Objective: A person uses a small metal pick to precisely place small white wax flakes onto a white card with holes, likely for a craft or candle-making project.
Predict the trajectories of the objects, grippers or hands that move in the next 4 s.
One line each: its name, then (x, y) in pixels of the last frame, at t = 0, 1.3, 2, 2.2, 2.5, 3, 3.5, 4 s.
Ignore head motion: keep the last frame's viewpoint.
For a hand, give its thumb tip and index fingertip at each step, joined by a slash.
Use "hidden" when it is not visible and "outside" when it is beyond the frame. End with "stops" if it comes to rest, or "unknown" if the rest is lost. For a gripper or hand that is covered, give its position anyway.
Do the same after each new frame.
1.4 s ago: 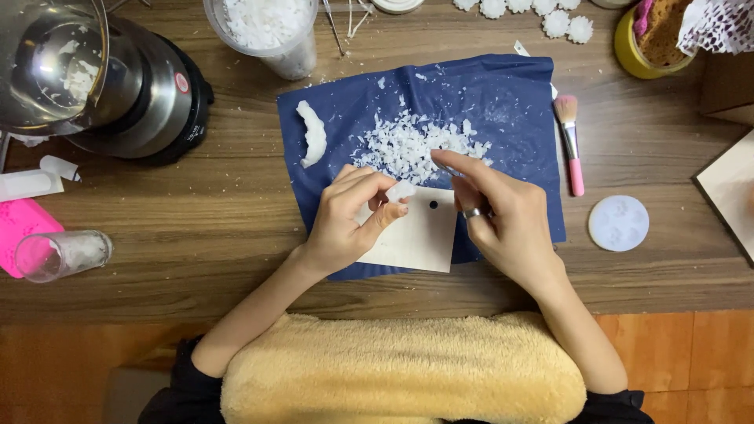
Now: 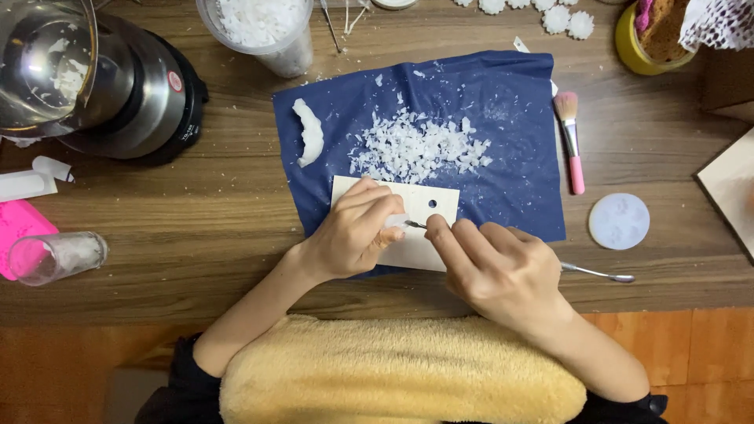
small white wax piece: (396, 220) (387, 207) (396, 226) (391, 222) (395, 225) (397, 231) (392, 232) (369, 193)
metal pick tool: (518, 251) (504, 235) (525, 253) (525, 262) (522, 265) (525, 279) (509, 260) hidden
left hand: (407, 234)/(402, 222) (392, 219)/(389, 218) (396, 235)/(398, 237) (391, 228)/(391, 229) (395, 235)/(400, 226) (387, 243)/(397, 247) (378, 229)/(381, 256) (351, 192)/(378, 221)
right hand: (459, 247)/(435, 228) (452, 222)/(441, 219) (463, 233)/(449, 218) (460, 237)/(444, 223) (454, 225)/(442, 225) (467, 244)/(440, 232) (470, 244)/(431, 229) (459, 204)/(430, 176)

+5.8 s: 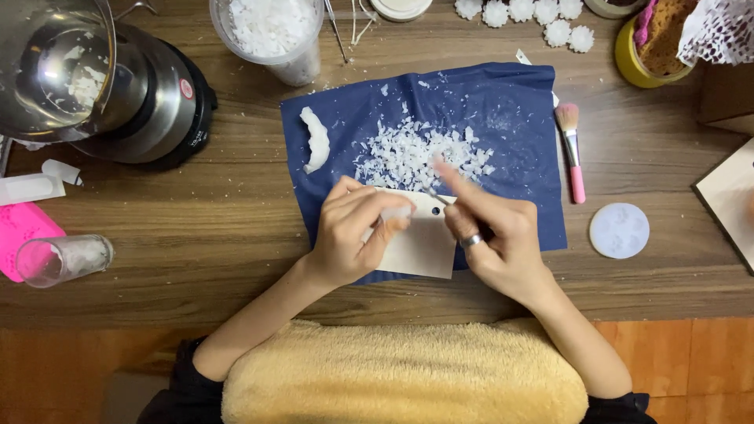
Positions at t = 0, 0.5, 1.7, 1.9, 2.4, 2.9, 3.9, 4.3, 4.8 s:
small white wax piece: (396, 213) (392, 185) (385, 183) (393, 183) (396, 187) (396, 200) (395, 208) stops
metal pick tool: (469, 217) hidden (503, 194) (518, 217) (456, 226) (454, 229) (446, 235) (447, 239) (445, 233)
left hand: (411, 216)/(415, 204) (389, 197)/(412, 169) (389, 189)/(405, 181) (385, 189)/(411, 182) (400, 202)/(418, 190) (419, 213)/(406, 210) (415, 229)/(395, 220) (419, 233)/(400, 222) (419, 229)/(388, 224)
right hand: (452, 206)/(431, 164) (464, 187)/(452, 142) (458, 179)/(470, 185) (467, 191)/(470, 138) (432, 216)/(413, 176) (425, 221)/(405, 193) (418, 221)/(397, 186) (418, 231)/(398, 190) (414, 230)/(397, 197)

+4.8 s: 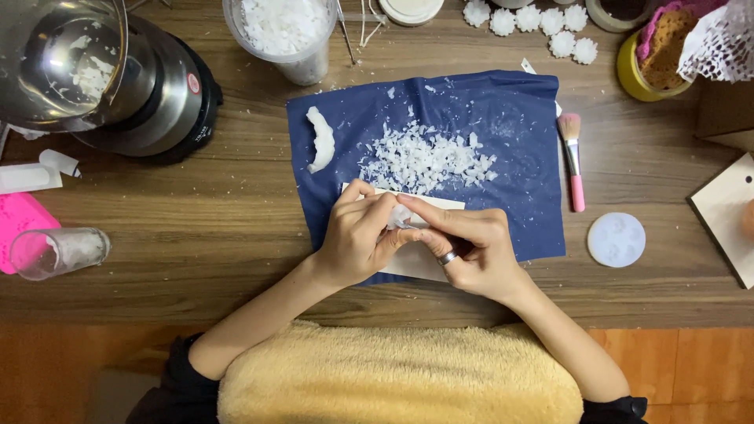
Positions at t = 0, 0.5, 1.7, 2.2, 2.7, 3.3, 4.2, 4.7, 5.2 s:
small white wax piece: (402, 216) (400, 212) (391, 217) (397, 209) (385, 205) (403, 187) (395, 183) (384, 175) (390, 176)
metal pick tool: (450, 237) (451, 233) (447, 236) (450, 233) hidden hidden (472, 193) (462, 198) (461, 201)
left hand: (424, 232)/(392, 226) (420, 224)/(390, 226) (406, 228)/(389, 213) (408, 230)/(395, 217) (399, 212)/(396, 219) (406, 199)/(408, 211) (403, 185)/(421, 192) (391, 177)/(403, 195) (394, 180)/(410, 199)
right hand: (419, 233)/(404, 200) (419, 229)/(405, 203) (410, 233)/(393, 206) (420, 222)/(402, 207) (456, 191)/(448, 143) (455, 185)/(445, 151) (447, 178)/(436, 157) (442, 185)/(429, 153) (434, 184)/(422, 161)

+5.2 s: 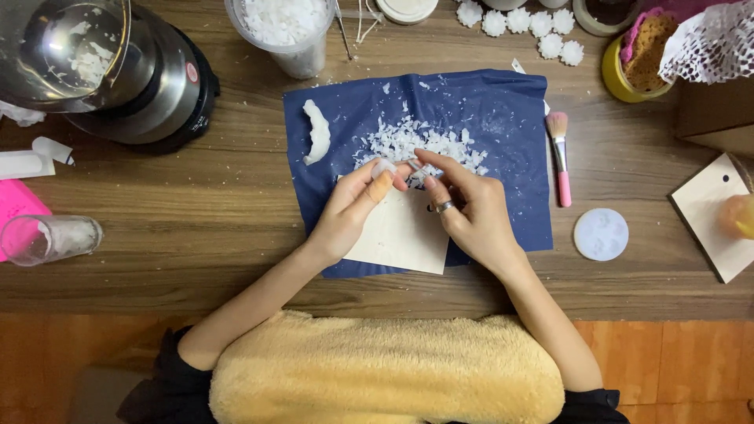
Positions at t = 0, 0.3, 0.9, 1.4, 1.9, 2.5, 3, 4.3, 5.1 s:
small white wax piece: (384, 168) (382, 169) (402, 218) (401, 220) (389, 217) (395, 207) (393, 198) (381, 219) (372, 214)
metal pick tool: (454, 194) (455, 207) (459, 238) (457, 234) (441, 236) (461, 219) (450, 231) (431, 233) (428, 226)
left hand: (388, 173)/(403, 192) (389, 172)/(405, 182) (395, 217)/(420, 215) (395, 277)/(407, 231) (425, 240)/(394, 218) (413, 217)/(410, 206) (418, 245)/(407, 201) (412, 233)/(391, 223) (403, 212)/(381, 220)
right hand: (428, 178)/(416, 155) (433, 182)/(441, 128) (432, 236)/(408, 204) (428, 232)/(403, 206) (423, 229)/(393, 215) (433, 212)/(414, 188) (421, 218)/(416, 230) (394, 227)/(388, 237) (394, 216)/(387, 224)

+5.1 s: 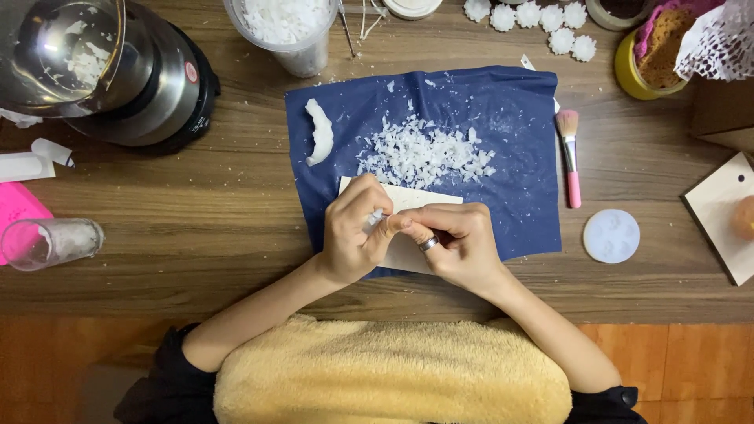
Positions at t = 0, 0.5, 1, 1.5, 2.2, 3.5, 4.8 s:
small white wax piece: (376, 217) (372, 210) (371, 206) (383, 187) (384, 167) (402, 179) (392, 180)
metal pick tool: (434, 230) (434, 225) (437, 222) (460, 202) (516, 199) (463, 209) (464, 200)
left hand: (408, 215)/(385, 222) (413, 205)/(392, 214) (414, 203)/(399, 208) (421, 194)/(416, 169) (389, 167)/(415, 154) (409, 188)/(416, 161) (411, 182)/(408, 177)
right hand: (399, 220)/(391, 228) (402, 214)/(393, 220) (403, 209)/(396, 212) (424, 195)/(422, 187) (477, 174)/(457, 157) (431, 190)/(426, 208) (432, 192)/(425, 180)

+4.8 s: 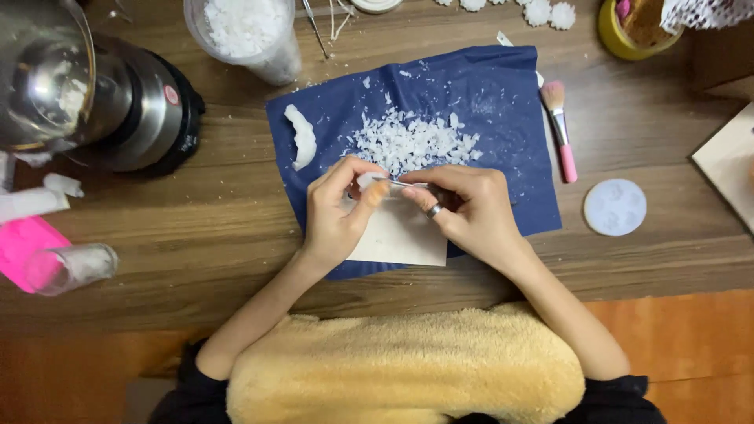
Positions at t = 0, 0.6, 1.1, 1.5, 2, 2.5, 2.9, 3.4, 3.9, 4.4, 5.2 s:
small white wax piece: (369, 180) (318, 145) (316, 161) (336, 233) hidden hidden hidden (361, 232) (375, 225) (380, 224) (384, 227)
metal pick tool: (441, 192) (535, 148) outside (559, 282) (407, 235) (450, 283) (423, 256) (413, 247) (425, 223) (403, 226) (357, 247)
left hand: (387, 180)/(385, 175) (323, 150)/(323, 130) (326, 160)/(324, 143) (359, 233)/(353, 233) (386, 238)/(384, 223) (389, 241)/(394, 214) (375, 214)/(376, 212) (370, 241)/(364, 221) (389, 236)/(379, 215) (382, 233)/(384, 221) (390, 236)/(386, 220)
right hand: (408, 188)/(399, 177) (562, 144)/(495, 120) outside (500, 243)/(548, 292) (362, 209)/(414, 236) (445, 322)/(450, 296) (437, 289)/(435, 271) (453, 290)/(418, 278) (470, 217)/(436, 267) (438, 228)/(422, 268) (295, 265)/(311, 283)

